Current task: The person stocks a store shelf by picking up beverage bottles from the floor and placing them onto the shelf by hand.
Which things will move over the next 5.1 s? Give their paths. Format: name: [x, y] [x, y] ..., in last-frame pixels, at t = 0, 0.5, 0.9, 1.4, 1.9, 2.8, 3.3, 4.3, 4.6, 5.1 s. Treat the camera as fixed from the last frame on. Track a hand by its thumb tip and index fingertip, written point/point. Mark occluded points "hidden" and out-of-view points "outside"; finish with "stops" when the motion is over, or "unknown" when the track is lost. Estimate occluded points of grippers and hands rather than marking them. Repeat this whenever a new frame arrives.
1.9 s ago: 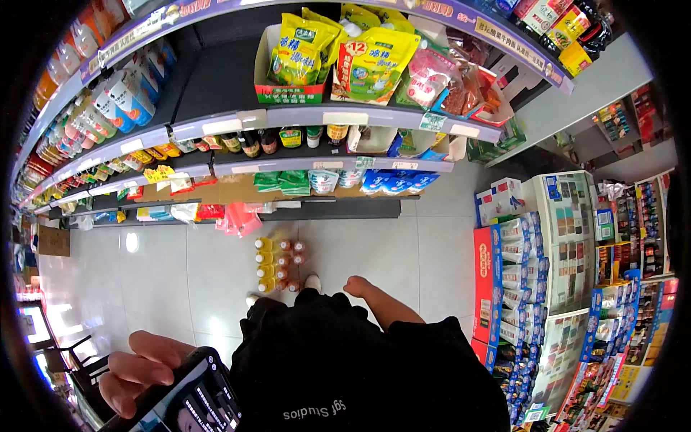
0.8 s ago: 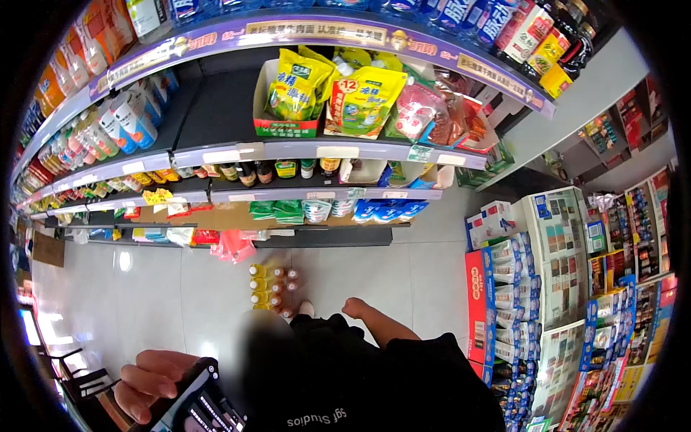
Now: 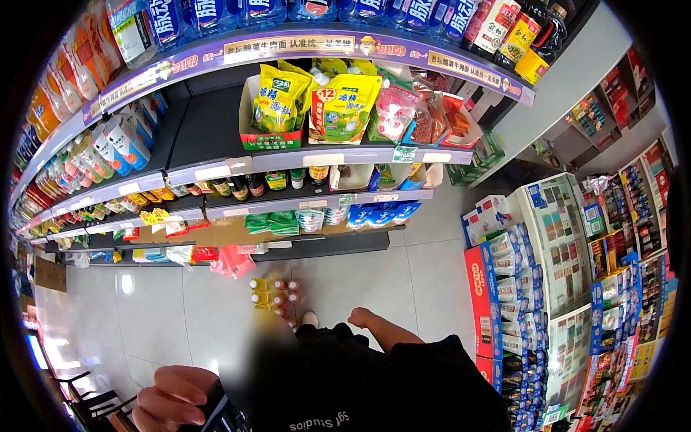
black smartphone: [221, 415] [218, 415] [276, 275] [332, 264] [384, 196] [384, 183] [384, 183] hidden hidden hidden
left hand: outside [170, 414]/[165, 385] [250, 276]/[271, 265] [306, 279]/[321, 283] [299, 344]/[299, 338] [287, 358]/[283, 354] [247, 359]/[247, 356] [212, 347]/[215, 344] [232, 312]/[236, 312] [248, 282]/[253, 282]
right hand: [348, 320]/[356, 325] [348, 320]/[355, 323] [322, 293]/[316, 307] [348, 281]/[345, 281] [398, 202]/[393, 205] [333, 348]/[337, 350] [353, 311]/[354, 312] [268, 344]/[271, 343] [260, 314]/[264, 309] [252, 288]/[257, 279]

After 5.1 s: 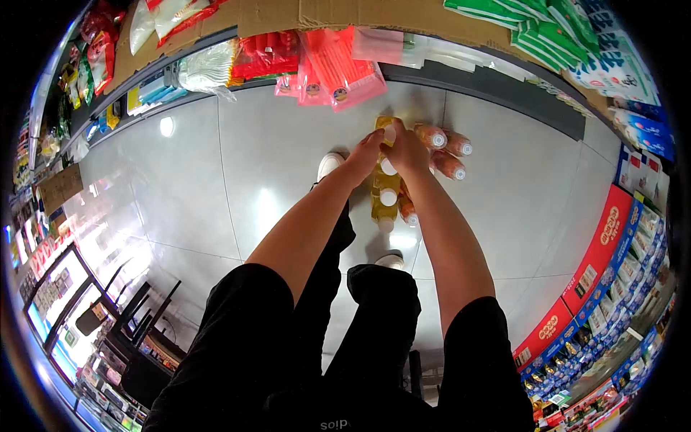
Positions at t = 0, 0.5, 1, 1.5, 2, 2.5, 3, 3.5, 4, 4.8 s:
left hand: [382, 134]/[387, 129] [382, 165]/[376, 118] unknown

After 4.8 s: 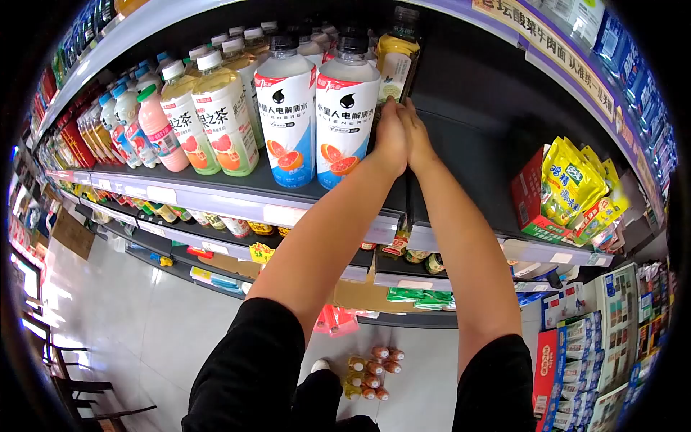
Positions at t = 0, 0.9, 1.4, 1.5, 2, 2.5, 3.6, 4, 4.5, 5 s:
yellow tea bottle with white cap: [356, 364] [356, 364] [356, 364] [356, 364] [356, 364] [355, 362] [398, 412] outside [460, 290] [450, 162]
left hand: [387, 97]/[403, 99] [410, 111]/[420, 113] [398, 293]/[417, 285] [350, 331]/[365, 325] [337, 383]/[340, 384] [354, 363]/[357, 362] [396, 424]/[391, 389] outside/[420, 396] [463, 323]/[447, 233] [447, 212]/[414, 121]
right hand: [397, 108]/[392, 104] [399, 122]/[399, 112] [473, 297]/[464, 285] [453, 338]/[444, 332] [378, 383]/[379, 382] [353, 367]/[360, 358] [404, 418]/[413, 402] outside [426, 343]/[524, 247] [433, 204]/[503, 131]

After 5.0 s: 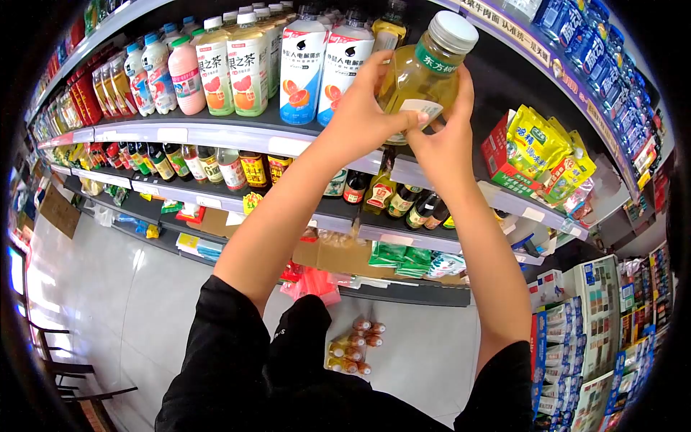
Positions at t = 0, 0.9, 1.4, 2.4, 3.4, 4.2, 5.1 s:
yellow tea bottle with white cap: [421, 84] [393, 77] [389, 61] [387, 48] hidden hidden hidden
yellow tea bottle with white cap: [337, 350] [337, 350] [337, 350] [337, 350] [337, 350] [336, 349] [352, 351]
left hand: [421, 120]/[397, 62] [415, 142]/[388, 100] [396, 99]/[383, 89] [388, 76]/[389, 78] [310, 389]/[313, 385] [333, 361]/[332, 353] [350, 367]/[346, 338]
right hand: [411, 115]/[457, 66] [385, 96]/[427, 57] [384, 94]/[408, 74] [384, 75]/[399, 68] [425, 412]/[424, 410] [337, 356]/[343, 346] [360, 355]/[366, 345]

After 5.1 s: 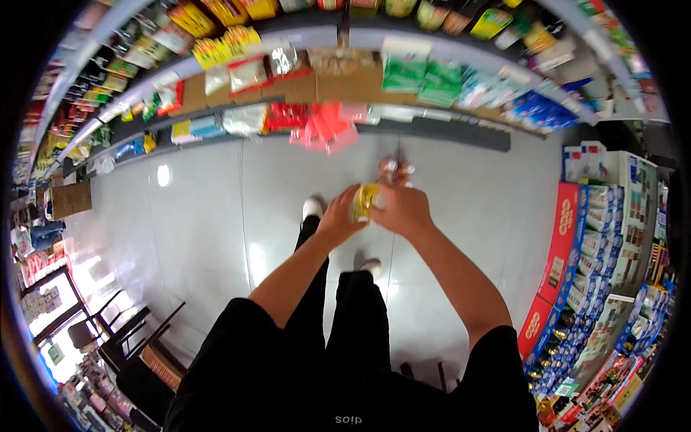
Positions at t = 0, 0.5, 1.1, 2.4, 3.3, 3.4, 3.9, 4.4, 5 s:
yellow tea bottle with white cap: [366, 202] [453, 388] hidden hidden hidden hidden hidden hidden hidden
left hand: [366, 224]/[358, 185] [441, 350]/[430, 258] unknown
right hand: [374, 208]/[381, 193] outside/[531, 360] unknown

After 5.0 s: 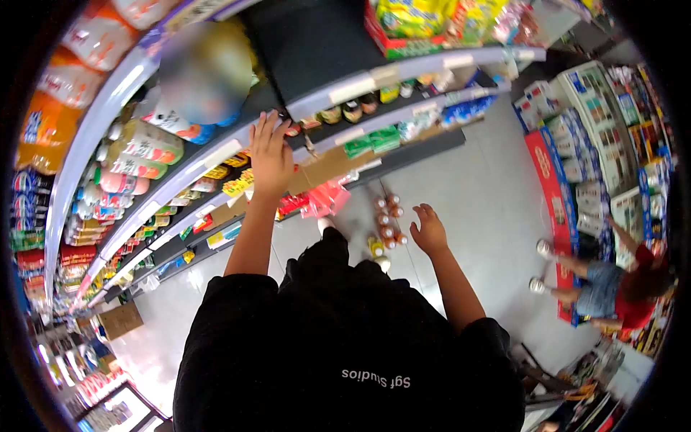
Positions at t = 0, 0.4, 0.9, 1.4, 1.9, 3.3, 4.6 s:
yellow tea bottle with white cap: [376, 247] [376, 247] [376, 247] [376, 245] [379, 247] [286, 177] [242, 72]
left hand: [285, 146]/[288, 125] [345, 247]/[347, 244] [366, 261]/[365, 259] [378, 250]/[376, 249] [369, 264]/[369, 243] [298, 241]/[245, 183] [231, 95]/[203, 81]
right hand: [413, 225]/[415, 208] [415, 270]/[419, 261] [388, 275]/[395, 267] [374, 253]/[380, 248] [379, 250]/[387, 245] [299, 217]/[290, 162] [235, 94]/[239, 43]

